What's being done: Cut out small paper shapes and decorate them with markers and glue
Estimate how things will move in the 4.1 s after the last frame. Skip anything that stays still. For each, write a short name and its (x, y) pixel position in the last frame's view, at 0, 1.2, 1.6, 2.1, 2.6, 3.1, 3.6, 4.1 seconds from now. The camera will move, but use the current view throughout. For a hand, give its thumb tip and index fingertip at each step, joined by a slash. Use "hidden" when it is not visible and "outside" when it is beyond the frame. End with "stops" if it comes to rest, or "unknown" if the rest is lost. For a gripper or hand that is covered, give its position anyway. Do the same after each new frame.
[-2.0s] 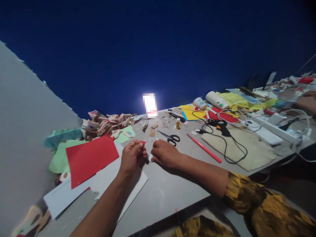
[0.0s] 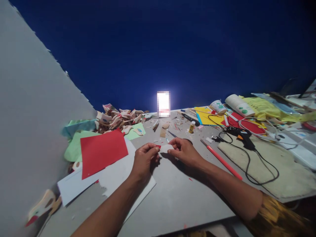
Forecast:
white teardrop paper cutout: hidden (166, 151) (167, 153) (166, 149) (163, 133) (167, 141) stops
small yellow glue bottle: (192, 127) (192, 127) (192, 127) (192, 127) (191, 125) (175, 134) (172, 137) (171, 140)
left hand: (161, 148)/(157, 149) (162, 152)/(159, 151) (167, 151)/(163, 153) (164, 147)/(160, 148) (159, 131)/(158, 132) (165, 139)/(161, 139) (166, 137)/(162, 139) (169, 139)/(163, 141)

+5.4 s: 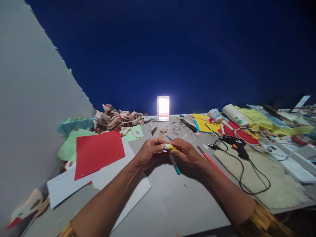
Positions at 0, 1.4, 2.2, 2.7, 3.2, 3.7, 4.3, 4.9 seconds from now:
small yellow glue bottle: (169, 147) (176, 139) (174, 143) (174, 145) (178, 143) (176, 145) (179, 142) (184, 140)
left hand: (169, 147)/(168, 145) (160, 139)/(157, 141) (161, 143)/(157, 144) (161, 145)/(158, 145) (162, 139)/(157, 141) (163, 143)/(160, 147) (162, 139)/(161, 143) (167, 143)/(163, 145)
right hand: (172, 151)/(166, 153) (174, 143)/(172, 143) (165, 146)/(169, 151) (165, 148)/(170, 153) (167, 147)/(171, 150) (166, 148)/(171, 152) (167, 145)/(171, 150) (171, 140)/(170, 143)

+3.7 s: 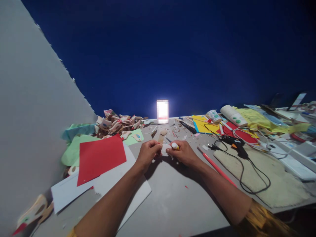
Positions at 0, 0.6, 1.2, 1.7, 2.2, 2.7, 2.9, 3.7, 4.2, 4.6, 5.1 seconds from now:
small red paper piece: (162, 142) (162, 141) hidden hidden hidden hidden hidden (171, 141) (171, 142) (172, 143) (172, 145)
white teardrop paper cutout: (165, 149) (167, 147) (168, 147) (166, 148) (166, 147) (168, 143) (166, 145) (169, 151) (171, 155) stops
small yellow glue bottle: (176, 147) (178, 144) (183, 142) (182, 143) (182, 143) (184, 144) (181, 153) (186, 141) stops
left hand: (163, 146)/(160, 149) (162, 141)/(161, 146) (167, 145)/(163, 147) (167, 144)/(164, 145) (166, 144)/(163, 145) (168, 146)/(166, 140) (168, 149)/(167, 140) (168, 148)/(174, 147) (172, 151)/(176, 152) stops
right hand: (166, 150)/(171, 154) (167, 147)/(171, 151) (171, 142)/(170, 145) (170, 146)/(171, 147) (169, 146)/(171, 147) (171, 144)/(172, 145) (171, 149)/(169, 148) (173, 140)/(171, 144) (173, 144)/(174, 148) stops

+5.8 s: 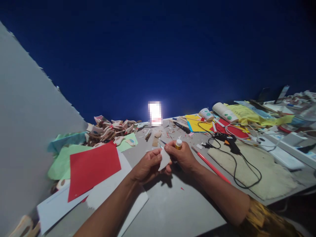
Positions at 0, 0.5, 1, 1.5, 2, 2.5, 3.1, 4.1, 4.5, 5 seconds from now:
white teardrop paper cutout: (164, 159) (164, 159) (163, 157) (164, 158) (164, 156) (165, 158) (165, 158) (165, 156) (164, 152) (160, 147)
small yellow glue bottle: (179, 145) (178, 145) (181, 142) (179, 144) (180, 143) (179, 145) (178, 148) (178, 146) (180, 144) (174, 152)
left hand: (163, 156)/(170, 155) (163, 156)/(171, 154) (161, 155)/(168, 153) (164, 156)/(168, 156) (164, 154)/(168, 154) (166, 156)/(168, 156) (166, 156)/(167, 155) (167, 155)/(170, 153) (165, 152)/(167, 148) (160, 148)/(157, 148)
right hand: (164, 146)/(167, 152) (164, 147)/(166, 151) (167, 143)/(168, 150) (165, 145)/(167, 152) (167, 142)/(167, 150) (165, 146)/(167, 152) (164, 145)/(165, 149) (164, 144)/(167, 150) (168, 141)/(168, 147) (163, 149)/(163, 149)

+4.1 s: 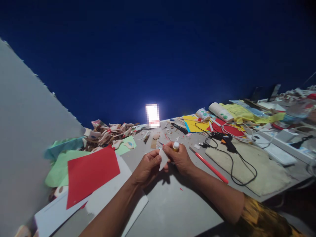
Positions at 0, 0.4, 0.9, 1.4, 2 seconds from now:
white teardrop paper cutout: (163, 158) (162, 153) (157, 149) (157, 151) (161, 145)
small yellow glue bottle: (176, 147) (177, 145) (172, 153) (174, 146) (176, 143)
left hand: (164, 156)/(168, 154) (162, 154)/(165, 149) (158, 150)/(155, 150) (153, 147)/(154, 148) (154, 148)/(152, 151)
right hand: (162, 146)/(165, 151) (165, 143)/(166, 149) (161, 151)/(161, 150) (162, 151)/(163, 152) (166, 146)/(166, 145)

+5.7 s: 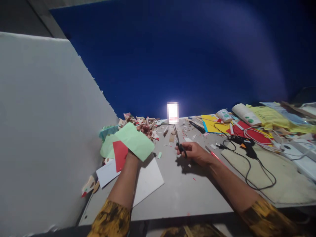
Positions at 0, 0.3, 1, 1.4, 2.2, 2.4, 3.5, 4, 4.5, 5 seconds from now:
black-handled scissors: (179, 142) (181, 143) (179, 144) (183, 140) (183, 141) (184, 141) (186, 138) (183, 142) (184, 142) (181, 143)
light green paper sheet: (135, 141) (133, 140) (138, 154) stops
small light green paper piece: (159, 155) (159, 155) (168, 151) (172, 149) (180, 150) (180, 148) (177, 147) (180, 151) (179, 146) (178, 149)
left hand: (135, 127)/(141, 129) (133, 127)/(134, 130) (157, 154)/(158, 154) (174, 149)/(171, 146) (180, 149)/(178, 148) (180, 149)/(179, 152) (179, 149)/(176, 150) (180, 149)/(178, 153) (181, 150)/(178, 151) (178, 147)/(176, 150)
right hand: (179, 155)/(176, 150) (178, 151)/(178, 149) (178, 153)/(178, 152) (178, 149)/(181, 147) (179, 148)/(181, 144) (181, 147)/(182, 144) (181, 145)/(184, 142) (180, 150)/(182, 146) stops

